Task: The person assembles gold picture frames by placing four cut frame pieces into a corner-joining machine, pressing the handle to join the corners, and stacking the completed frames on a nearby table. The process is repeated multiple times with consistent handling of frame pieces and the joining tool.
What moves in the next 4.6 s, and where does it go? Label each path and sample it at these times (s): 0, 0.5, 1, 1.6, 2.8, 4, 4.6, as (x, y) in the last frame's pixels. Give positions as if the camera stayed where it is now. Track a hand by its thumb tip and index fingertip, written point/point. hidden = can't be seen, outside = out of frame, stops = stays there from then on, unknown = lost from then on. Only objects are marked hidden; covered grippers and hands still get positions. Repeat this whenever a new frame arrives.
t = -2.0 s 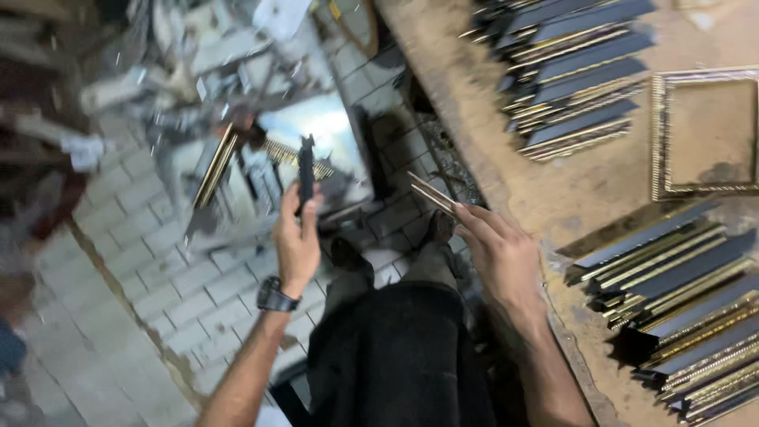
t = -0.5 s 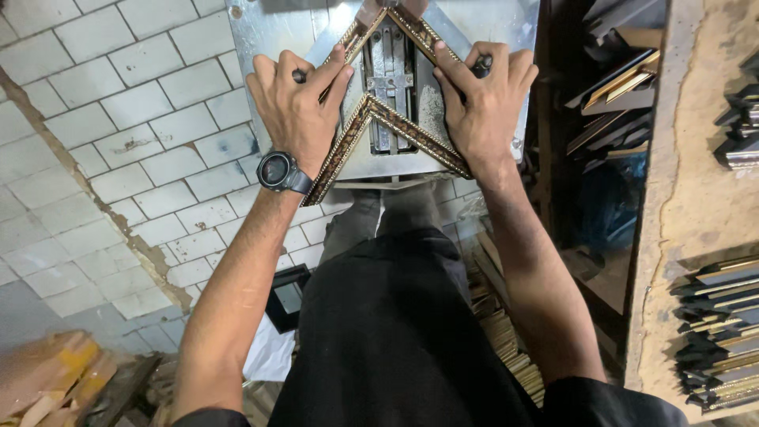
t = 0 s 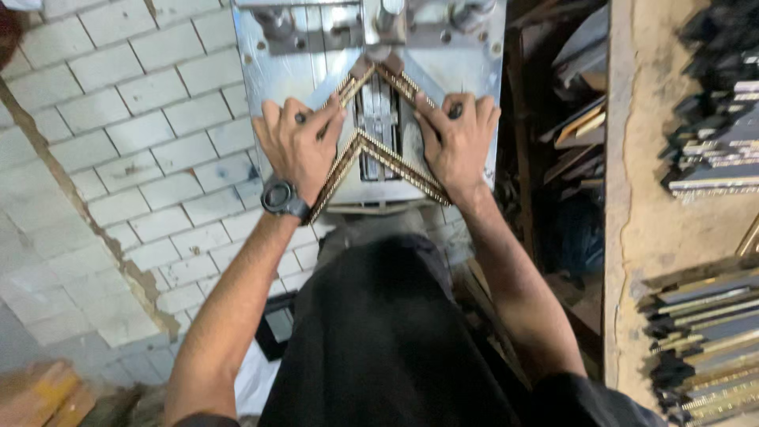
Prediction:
V-shaped gold frame half: (359, 140) (370, 157) (310, 144) (317, 144) (369, 225) (439, 137) (424, 133)
short gold frame piece: (340, 97) (364, 109) (417, 79) (409, 86) (328, 177) (354, 198) (327, 195)
long gold frame piece: (415, 97) (417, 112) (417, 178) (411, 178) (380, 128) (349, 106) (337, 88)
left hand: (344, 120)/(337, 110) (377, 171)/(377, 144) (339, 111)/(322, 107) (352, 91)/(345, 83) (340, 79)/(314, 48) (354, 101)/(325, 71) (339, 100)/(311, 67)
right hand: (418, 117)/(419, 101) (407, 134)/(419, 125) (429, 111)/(431, 89) (416, 91)/(419, 72) (379, 140)/(367, 111) (423, 104)/(422, 85) (407, 128)/(411, 102)

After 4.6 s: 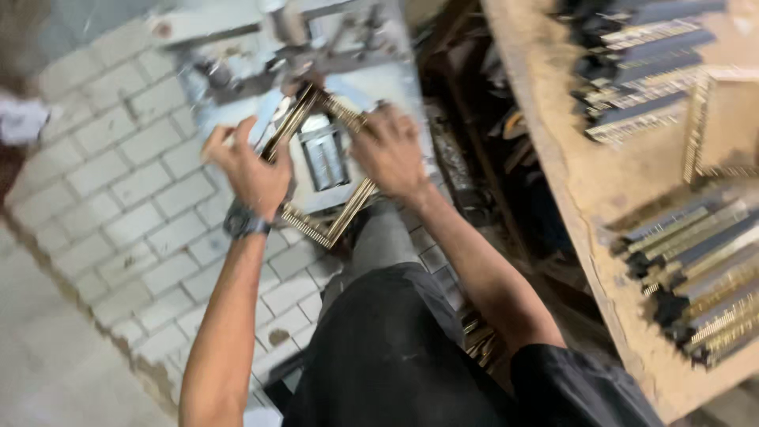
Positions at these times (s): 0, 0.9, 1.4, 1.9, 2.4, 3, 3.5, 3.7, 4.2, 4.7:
V-shaped gold frame half: (377, 148) outside outside stops
short gold frame piece: (304, 225) (621, 121) (708, 94) (708, 94) (708, 94) (708, 94) (708, 94) (708, 94) (708, 94) hidden
long gold frame piece: (288, 125) outside (742, 114) stops
left hand: (284, 138)/(246, 116) (613, 185)/(625, 162) (639, 149)/(633, 138) (606, 117)/(611, 107) (611, 115)/(641, 94) (336, 238)/(325, 233) (265, 153)/(298, 144) (253, 171)/(270, 147) (247, 195)/(259, 163) (273, 207)/(285, 182)
right hand: (353, 150)/(349, 125) (728, 168)/(744, 161) outside (733, 303)/(750, 308) (734, 268)/(743, 267) (612, 218)/(616, 215) (481, 221)/(467, 225) (495, 242)/(480, 245) (532, 272)/(515, 270) (391, 97)/(385, 79)

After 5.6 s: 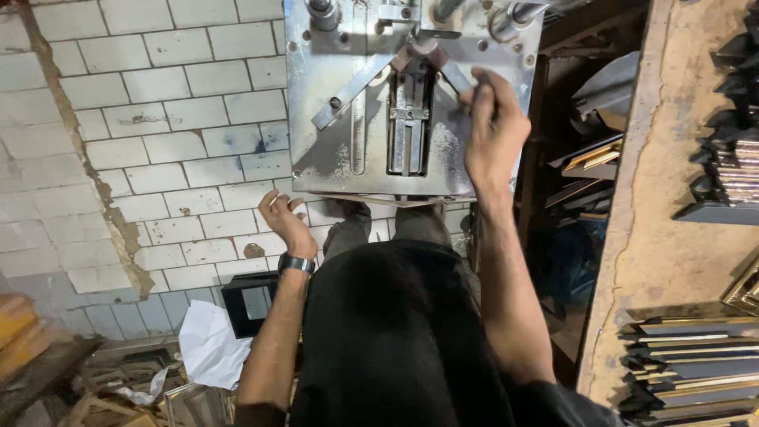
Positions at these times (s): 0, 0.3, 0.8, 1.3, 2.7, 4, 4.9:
short gold frame piece: hidden hidden hidden hidden hidden outside (577, 234)
long gold frame piece: hidden hidden hidden hidden hidden outside (605, 233)
thin metal strip of V-nails: hidden (480, 164) (404, 134) (398, 119) hidden hidden hidden
left hand: (285, 201)/(280, 193) (316, 219)/(304, 212) (403, 186)/(386, 134) (398, 179)/(382, 138) (444, 195)/(444, 184) (734, 160)/(733, 149) (562, 246)/(560, 221)
right hand: (485, 97)/(478, 82) (486, 170)/(477, 160) (411, 154)/(414, 142) (406, 138)/(412, 133) (700, 381)/(698, 367) (721, 408)/(723, 391) (543, 265)/(577, 222)

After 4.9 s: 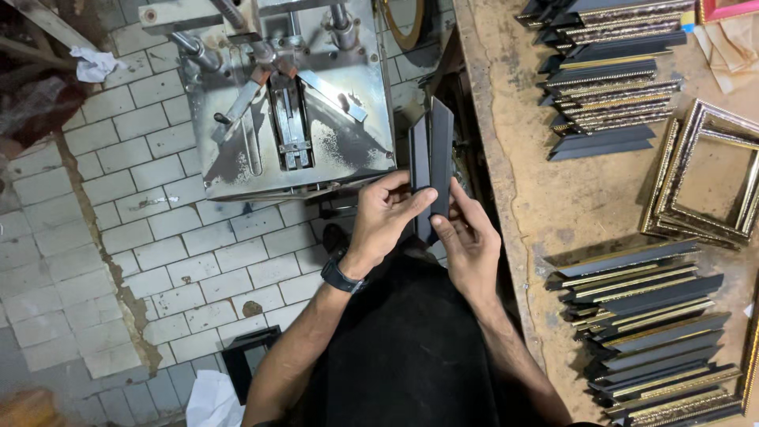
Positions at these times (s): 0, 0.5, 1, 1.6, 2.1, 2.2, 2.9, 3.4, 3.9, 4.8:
short gold frame piece: (420, 172) (415, 164) (377, 197) (275, 124) (284, 130) stops
long gold frame piece: (440, 166) (435, 162) (428, 194) (350, 127) (340, 123) (340, 123) (355, 121) stops
left hand: (430, 193)/(432, 177) (427, 195)/(430, 182) (372, 219)/(378, 203) (286, 151)/(280, 141) (296, 148)/(289, 135) (296, 150)/(289, 137) (278, 159)/(252, 142) (284, 154)/(259, 137) (252, 184)/(231, 169) (314, 201)/(308, 180)
right hand: (431, 219)/(452, 177) (423, 243)/(449, 189) (435, 226)/(441, 200) (373, 154)/(363, 134) (356, 138)/(353, 122) (355, 137)/(353, 121) (435, 129)/(449, 106) (425, 126)/(439, 104) (417, 130)/(439, 114) (334, 218)/(342, 183)

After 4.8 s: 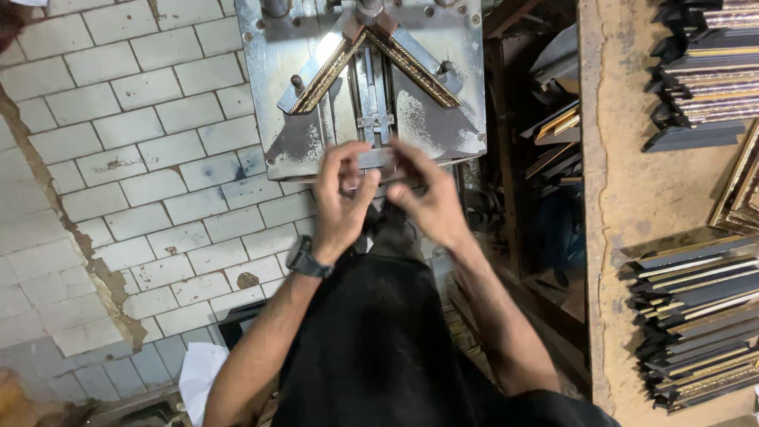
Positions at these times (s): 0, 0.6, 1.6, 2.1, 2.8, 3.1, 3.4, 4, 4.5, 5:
short gold frame piece: (328, 74) (331, 81) (322, 100) (317, 119) (317, 119) (317, 119) (317, 119) (366, 170) stops
long gold frame piece: (413, 69) (401, 82) (393, 98) (414, 120) (414, 120) (414, 120) (414, 120) (426, 166) (422, 154) (422, 154)
short gold frame piece: hidden hidden hidden hidden (753, 58) (575, 71) (358, 152) (360, 114) (358, 100) (357, 97)
long gold frame piece: hidden hidden hidden hidden (756, 347) outside (463, 110) (444, 113) (423, 95) (422, 91)
left hand: (369, 171)/(359, 145) (332, 110)/(325, 90) (329, 118)/(322, 110) (414, 178)/(407, 161) (726, 55)/(743, 38) (558, 94)/(550, 86) (359, 185)/(357, 170) (351, 137)/(348, 121) (359, 116)/(353, 99) (358, 115)/(354, 103)
right hand: (388, 191)/(393, 150) (409, 107)/(408, 86) (396, 112)/(397, 92) (657, 261)/(661, 265) outside/(757, 349) outside (504, 166)/(511, 135) (441, 138)/(448, 123) (430, 109)/(430, 90) (427, 112)/(431, 96)

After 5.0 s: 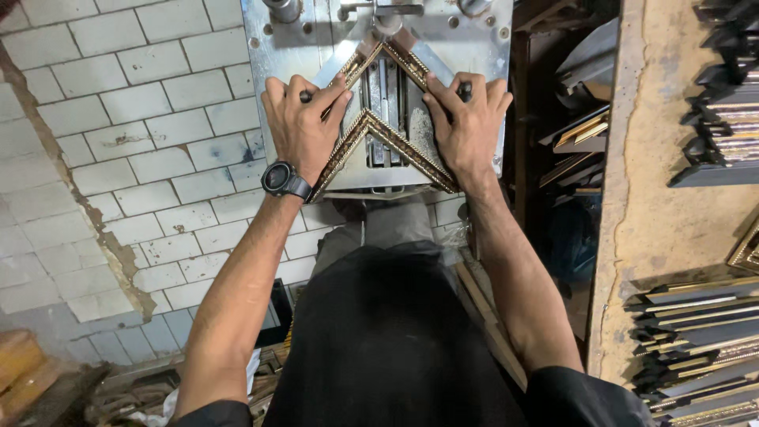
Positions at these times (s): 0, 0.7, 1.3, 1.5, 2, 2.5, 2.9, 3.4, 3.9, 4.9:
short gold frame piece: (337, 157) (337, 157) (343, 178) (370, 173) (375, 161) (365, 219) (374, 228) (363, 246) (431, 94) (429, 49)
long gold frame piece: (410, 152) (410, 152) (343, 65) (370, 62) (377, 49) (359, 111) (371, 135) (378, 159) (443, 187) (426, 139)
short gold frame piece: (347, 75) (346, 117) (420, 67) (426, 75) (421, 70) (421, 87) (421, 114) (426, 147) (369, 204) (364, 181)
long gold frame piece: (422, 76) (418, 116) (423, 174) (417, 173) (414, 169) (416, 188) (415, 202) (415, 232) (360, 99) (358, 77)
left hand: (347, 96)/(343, 82) (350, 98)/(345, 85) (326, 109)/(314, 103) (360, 88)/(351, 82) (358, 93)/(352, 82) (352, 111)/(345, 107) (362, 116)/(347, 98) (333, 102)/(320, 75) (359, 116)/(350, 99) (357, 106)/(353, 85)
right hand: (426, 100)/(431, 82) (421, 101)/(432, 96) (437, 105)/(438, 79) (435, 96)/(435, 73) (431, 93)/(431, 73) (432, 113)/(440, 107) (426, 120)/(432, 97) (404, 139)/(408, 122) (438, 116)/(435, 92) (437, 100)/(448, 82)

